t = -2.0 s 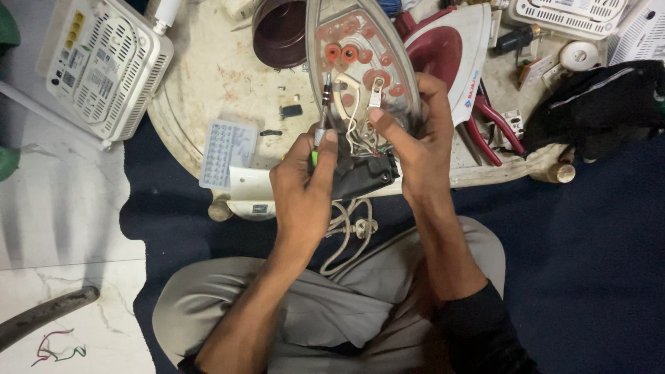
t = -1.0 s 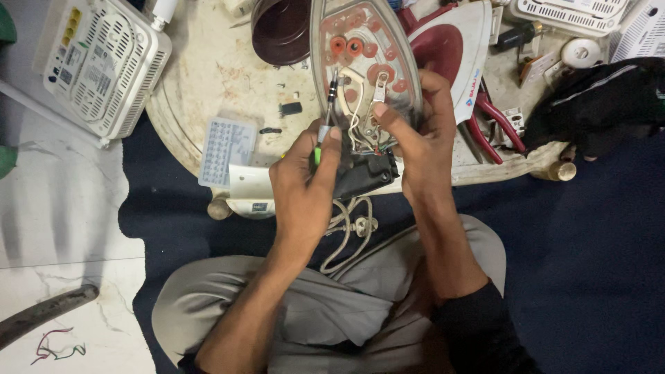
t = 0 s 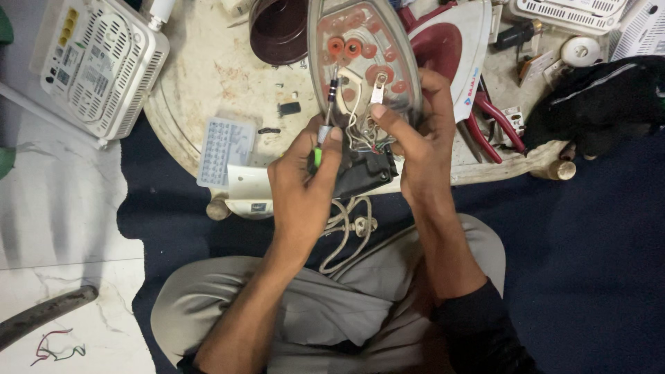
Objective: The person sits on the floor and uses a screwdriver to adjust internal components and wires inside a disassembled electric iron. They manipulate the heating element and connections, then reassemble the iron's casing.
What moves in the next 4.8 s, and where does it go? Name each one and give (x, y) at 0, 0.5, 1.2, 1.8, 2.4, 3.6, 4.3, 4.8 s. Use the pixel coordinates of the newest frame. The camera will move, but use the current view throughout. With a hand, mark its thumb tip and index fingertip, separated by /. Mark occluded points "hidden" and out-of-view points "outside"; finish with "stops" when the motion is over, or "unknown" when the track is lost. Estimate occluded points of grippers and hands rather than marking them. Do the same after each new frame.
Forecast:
left hand: (336, 135)/(334, 118) (345, 134)/(340, 134) (343, 129)/(338, 141) (342, 128)/(334, 134) (342, 128)/(331, 132) (341, 121)/(325, 137) stops
right hand: (377, 112)/(401, 77) (366, 117)/(398, 78) (361, 119)/(392, 77) (365, 114)/(395, 83) (362, 114)/(393, 79) (363, 114)/(389, 77) (369, 109)/(392, 78) (365, 115)/(389, 81)

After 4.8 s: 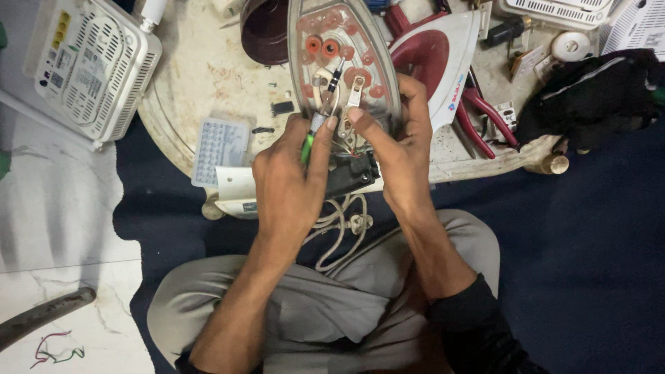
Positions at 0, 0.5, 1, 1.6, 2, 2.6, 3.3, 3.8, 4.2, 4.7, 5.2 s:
green-handled screwdriver: (319, 117) (317, 116) (325, 124) (288, 103) (295, 105) (302, 105) (321, 111) (321, 115) stops
iron soleplate with exposed wiring: (344, 73) (347, 67) (342, 66) (362, 51) (379, 47) (379, 49) (371, 53) (372, 53) (367, 51) stops
left hand: (329, 121)/(315, 138) (327, 123)/(322, 122) (333, 136)/(325, 135) (306, 112)/(308, 112) (311, 116)/(319, 105) (316, 120)/(321, 107) (339, 131)/(331, 112) stops
right hand: (354, 114)/(378, 79) (358, 108)/(382, 77) (381, 88)/(378, 84) (401, 84)/(402, 73) (419, 80)/(420, 69) (406, 86)/(414, 60) (389, 95)/(409, 48) (386, 104)/(413, 50) (416, 86)/(402, 49) (415, 83)/(399, 48) (426, 86)/(402, 52)

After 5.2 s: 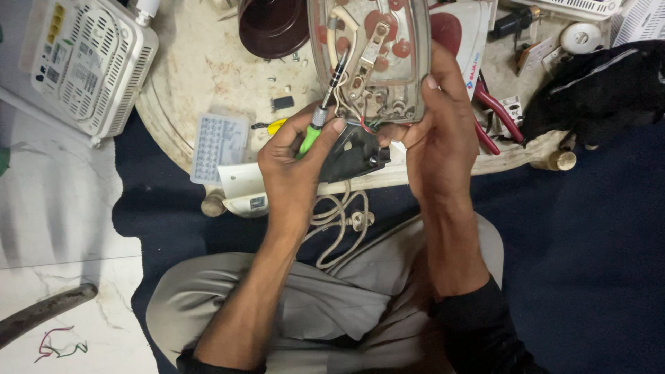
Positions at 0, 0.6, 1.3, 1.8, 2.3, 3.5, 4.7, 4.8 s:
green-handled screwdriver: (321, 112) (319, 113) (319, 112) (322, 114) (322, 113) (341, 142) (352, 96) (359, 92)
iron soleplate with exposed wiring: (370, 47) (369, 52) (377, 61) (377, 65) (377, 60) (342, 75) (339, 63) (338, 67)
left hand: (337, 128)/(331, 111) (336, 127)/(330, 112) (335, 122)/(334, 114) (336, 125)/(336, 117) (337, 119)/(336, 106) (341, 155)/(343, 152) (338, 102)/(351, 104) (320, 102)/(335, 98)
right hand: (432, 81)/(408, 46) (429, 80)/(409, 48) (418, 80)/(404, 37) (414, 85)/(410, 38) (409, 86)/(406, 39) (382, 78)/(375, 54) (357, 122)/(371, 102) (363, 110)/(376, 103)

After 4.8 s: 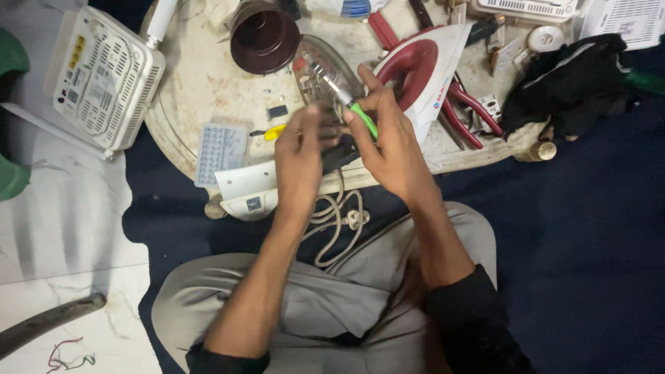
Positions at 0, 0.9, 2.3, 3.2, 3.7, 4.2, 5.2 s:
green-handled screwdriver: (346, 100) (371, 99) (372, 121) (371, 122) (370, 123) stops
left hand: (314, 112)/(327, 109) (350, 119)/(319, 85) stops
right hand: (351, 116)/(362, 109) (375, 117)/(378, 108) (372, 134)/(367, 106) (374, 136)/(367, 106) (373, 137)/(366, 107) stops

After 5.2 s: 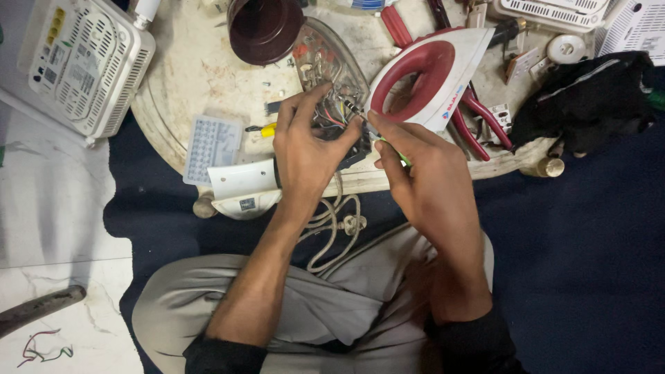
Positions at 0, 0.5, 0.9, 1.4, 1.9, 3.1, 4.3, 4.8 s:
green-handled screwdriver: (374, 132) (372, 132) (373, 133) (366, 120) (377, 126) (374, 127) (380, 129) (379, 129)
right hand: (378, 149)/(371, 116) (378, 151)/(370, 116) (375, 151)/(372, 116) (378, 145)/(369, 116) (368, 132)/(384, 128) (375, 142)/(380, 117) (378, 139)/(393, 132) (383, 144)/(392, 130)

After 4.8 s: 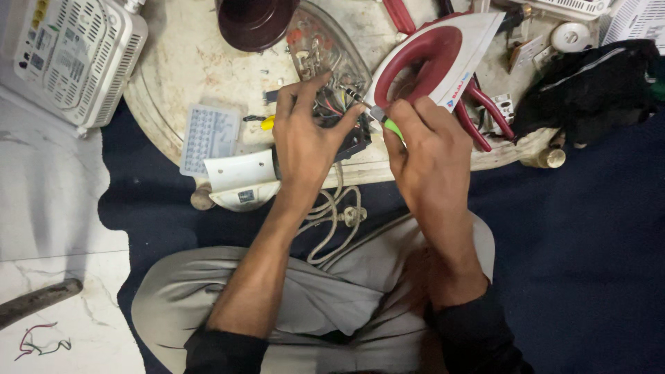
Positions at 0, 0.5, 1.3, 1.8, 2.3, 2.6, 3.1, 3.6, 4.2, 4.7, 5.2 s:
green-handled screwdriver: (379, 114) (381, 115) (383, 116) (381, 114) (376, 114) (385, 116) (377, 116) (374, 118) (372, 119) (371, 121) (373, 127)
right hand: (383, 129)/(392, 115) (378, 121)/(395, 124) (381, 118)/(389, 123) (380, 122)/(392, 120) (379, 131)/(387, 114) (384, 119)/(380, 121) (378, 125)/(384, 145) (370, 132)/(386, 131) (368, 131)/(382, 133) (372, 126)/(379, 143) (384, 130)/(373, 136)

